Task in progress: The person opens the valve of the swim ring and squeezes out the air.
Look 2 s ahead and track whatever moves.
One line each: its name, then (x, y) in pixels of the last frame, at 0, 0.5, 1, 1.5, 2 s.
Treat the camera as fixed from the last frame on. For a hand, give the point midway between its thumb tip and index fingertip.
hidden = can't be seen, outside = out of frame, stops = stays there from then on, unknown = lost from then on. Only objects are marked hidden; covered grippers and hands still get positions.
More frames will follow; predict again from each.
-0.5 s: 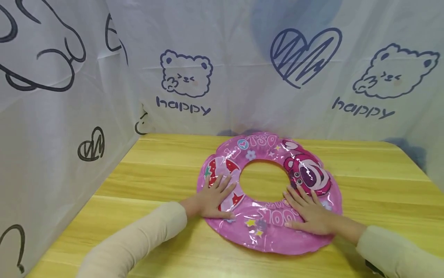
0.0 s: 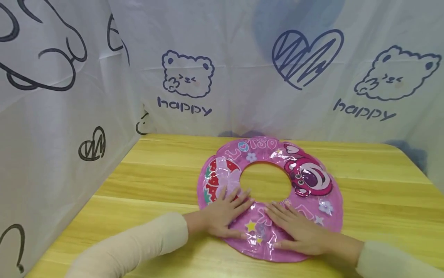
left hand: (245, 210) (247, 218) (237, 184) (227, 162) unknown
right hand: (266, 218) (262, 228) (277, 198) (296, 165) (296, 173)

